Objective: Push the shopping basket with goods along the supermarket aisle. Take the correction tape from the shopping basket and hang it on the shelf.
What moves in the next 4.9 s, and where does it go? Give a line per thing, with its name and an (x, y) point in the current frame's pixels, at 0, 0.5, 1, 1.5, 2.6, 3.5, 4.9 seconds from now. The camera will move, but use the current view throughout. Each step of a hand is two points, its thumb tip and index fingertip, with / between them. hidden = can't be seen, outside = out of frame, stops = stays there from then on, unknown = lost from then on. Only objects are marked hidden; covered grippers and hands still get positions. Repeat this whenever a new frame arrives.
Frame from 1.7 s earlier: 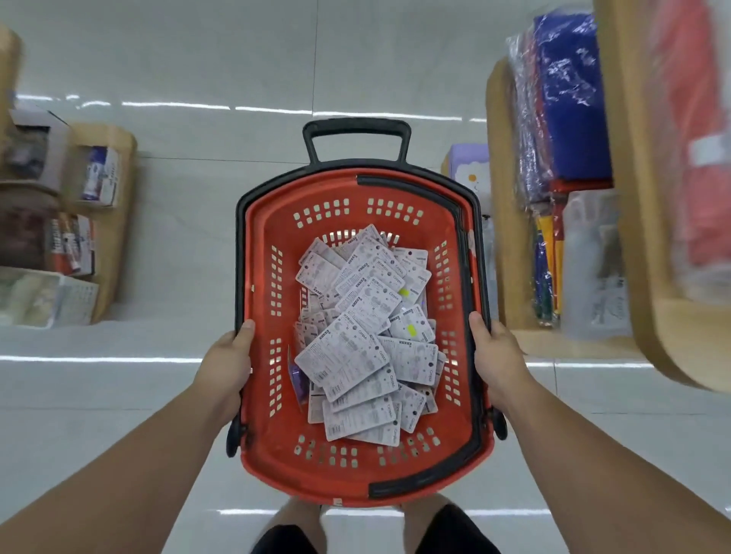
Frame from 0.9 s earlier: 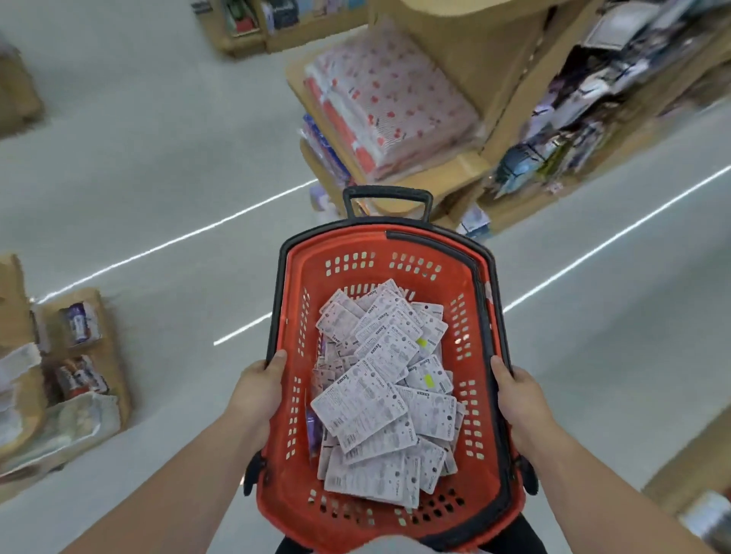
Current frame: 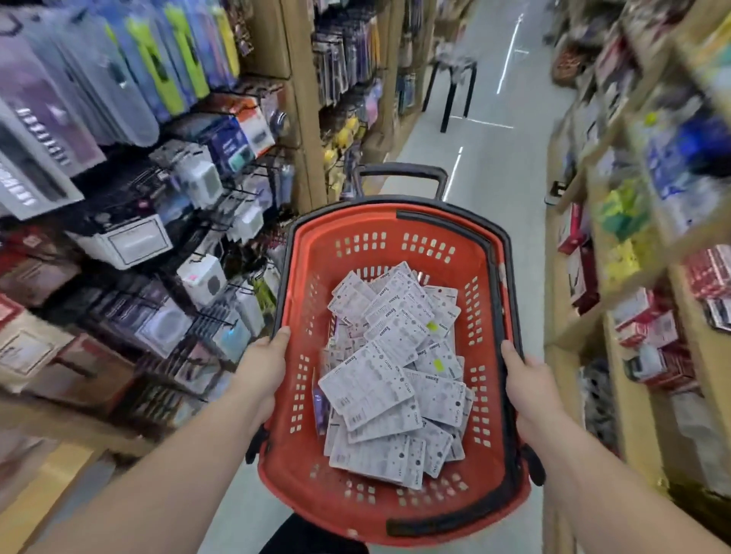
red shopping basket: (396, 368) (419, 215) (462, 130) (471, 82) (484, 26) (467, 25) (468, 21)
left hand: (284, 323)/(291, 342) (354, 143)/(356, 163) (427, 60)/(425, 79) (440, 28)/(440, 42) outside outside (465, 21)/(452, 19)
right hand: (504, 337)/(491, 354) (497, 172)/(485, 188) (529, 87)/(519, 103) (523, 41)/(515, 54) outside outside/(495, 9) (475, 20)/(466, 24)

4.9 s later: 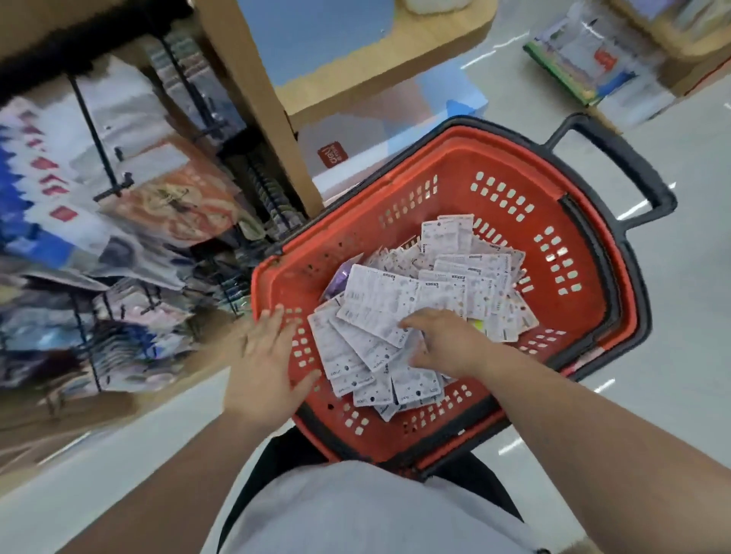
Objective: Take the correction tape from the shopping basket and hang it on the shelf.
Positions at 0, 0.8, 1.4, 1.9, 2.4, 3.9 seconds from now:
purple correction tape pack: (363, 339) (351, 348) (296, 364) (318, 344) hidden hidden
purple correction tape pack: (378, 303) (378, 303) (367, 296) (345, 338) (266, 396) hidden
purple correction tape pack: hidden hidden hidden hidden (362, 327) (249, 400)
left hand: (318, 373)/(294, 320) (347, 361)/(342, 333) (286, 356)/(290, 344) (314, 331)/(324, 331) (259, 380)/(250, 374) (250, 404)/(232, 385)
right hand: (409, 361)/(400, 323) (354, 337)/(359, 342) (405, 312)/(370, 295) (348, 312)/(364, 317) (381, 360)/(350, 329) (325, 385)/(323, 340)

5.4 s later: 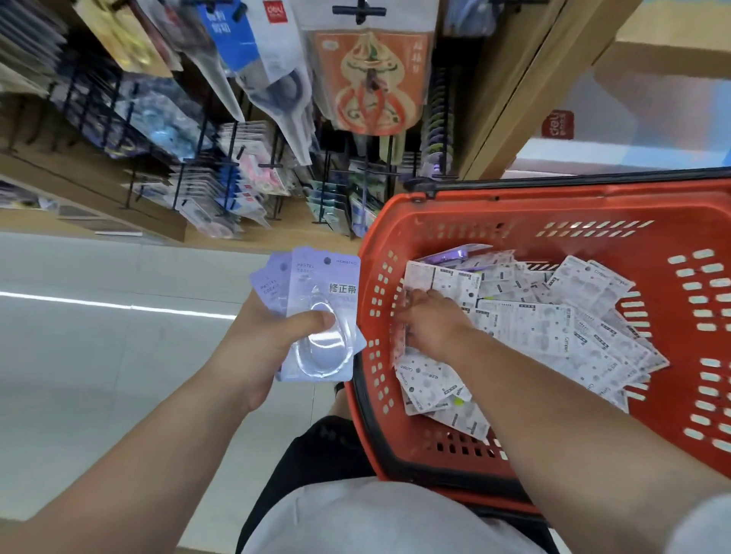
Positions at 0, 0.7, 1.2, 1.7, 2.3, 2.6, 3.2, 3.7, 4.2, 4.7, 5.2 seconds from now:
purple correction tape pack: (321, 315) (380, 306) hidden hidden hidden hidden hidden hidden hidden hidden hidden
purple correction tape pack: (401, 326) (453, 317) (375, 301) (352, 318) (376, 342) (350, 353) outside outside outside outside outside
purple correction tape pack: hidden hidden (439, 328) (417, 319) (480, 322) (444, 337) outside outside outside outside outside
left hand: (328, 322)/(331, 282) (405, 316)/(408, 277) (392, 305)/(375, 261) (361, 317)/(354, 284) (394, 337)/(369, 284) (373, 354)/(344, 272) outside outside unknown
right hand: (410, 335)/(393, 319) (465, 297)/(447, 288) (443, 319)/(448, 304) (416, 362)/(417, 315) (488, 300)/(488, 315) (449, 282)/(430, 285) outside outside outside outside outside

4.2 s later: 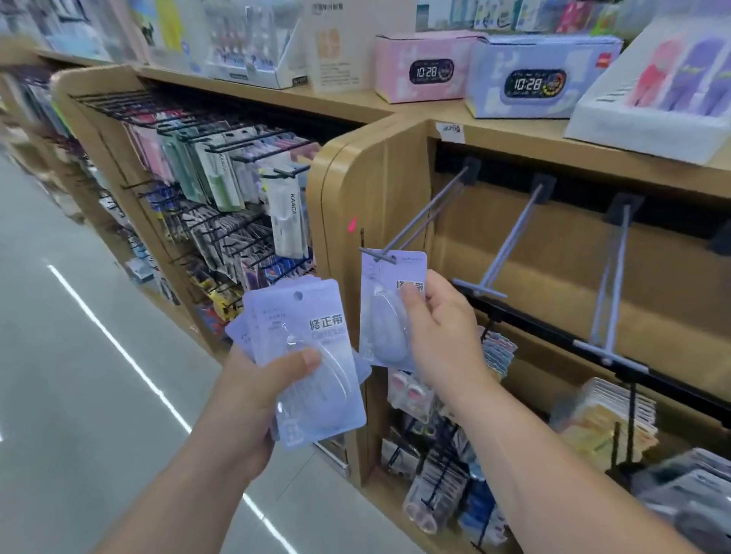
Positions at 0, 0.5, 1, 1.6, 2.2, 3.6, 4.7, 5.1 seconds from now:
purple correction tape pack: hidden hidden hidden hidden hidden hidden (296, 300) (319, 303)
purple correction tape pack: hidden hidden hidden (267, 303) (272, 302) (326, 299) (418, 247) (384, 223)
purple correction tape pack: (308, 362) (292, 330) (290, 317) (346, 326) (378, 302) (403, 235) hidden hidden
purple correction tape pack: (392, 308) (414, 261) (421, 229) (421, 229) (421, 229) hidden hidden hidden
left hand: (324, 374)/(317, 315) (293, 337)/(317, 288) (291, 322)/(319, 279) (306, 318)/(324, 295) (303, 314)/(318, 286) (322, 302)/(343, 282) (324, 300)/(326, 278) (342, 294)/(350, 281)
right hand: (409, 279)/(395, 294) (434, 241)/(433, 265) (347, 296)/(352, 298) (347, 336)/(358, 317) (375, 313)/(387, 292) (339, 331)/(359, 303) (420, 269)/(443, 269) (336, 328)/(363, 319)

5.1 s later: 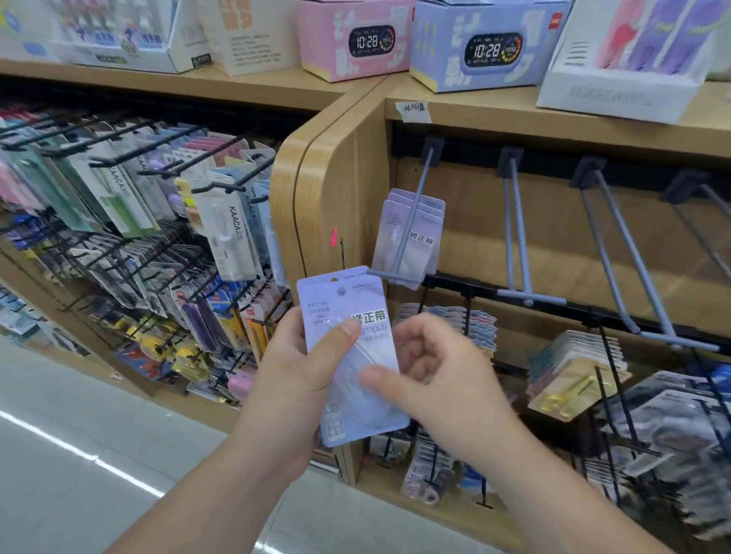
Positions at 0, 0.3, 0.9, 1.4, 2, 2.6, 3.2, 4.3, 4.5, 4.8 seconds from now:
purple correction tape pack: hidden hidden hidden hidden hidden (312, 350) (356, 345) (385, 333) (384, 331) (397, 285)
purple correction tape pack: hidden hidden (316, 352) (335, 353) (382, 348) (402, 325) (421, 249) (416, 247) (416, 244) (415, 235)
purple correction tape pack: (354, 360) (394, 349) (402, 319) (413, 247) (410, 239) (410, 239) hidden hidden hidden hidden
left hand: (355, 328)/(351, 306) (359, 350)/(355, 310) (332, 355)/(306, 309) (337, 353)/(320, 316) (355, 343)/(349, 310) (311, 335)/(316, 311) (347, 325)/(356, 316) (368, 331)/(385, 326) (364, 318)/(380, 323) (382, 286)/(393, 285)
right hand: (359, 372)/(383, 350) (392, 359)/(394, 331) (402, 324)/(408, 303) (407, 259)/(424, 274) (389, 358)/(392, 336) (404, 332)/(414, 317) (425, 256)/(431, 269) (432, 280)/(428, 283) stops

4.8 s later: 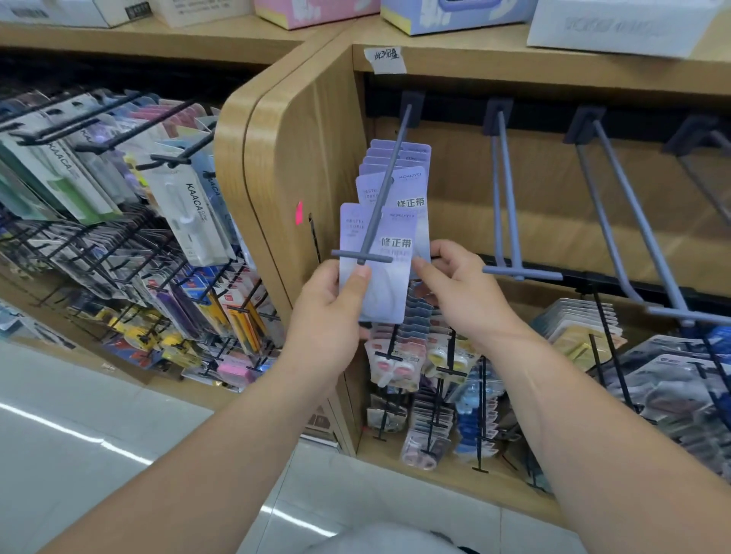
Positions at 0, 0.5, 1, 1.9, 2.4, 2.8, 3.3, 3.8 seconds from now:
purple correction tape pack: (376, 263) (392, 227) hidden hidden hidden hidden hidden hidden
left hand: (359, 264)/(372, 263) (380, 250)/(386, 268) (644, 491)/(632, 493) outside outside outside outside outside
right hand: (414, 253)/(410, 258) (427, 264)/(426, 257) outside outside outside outside outside outside

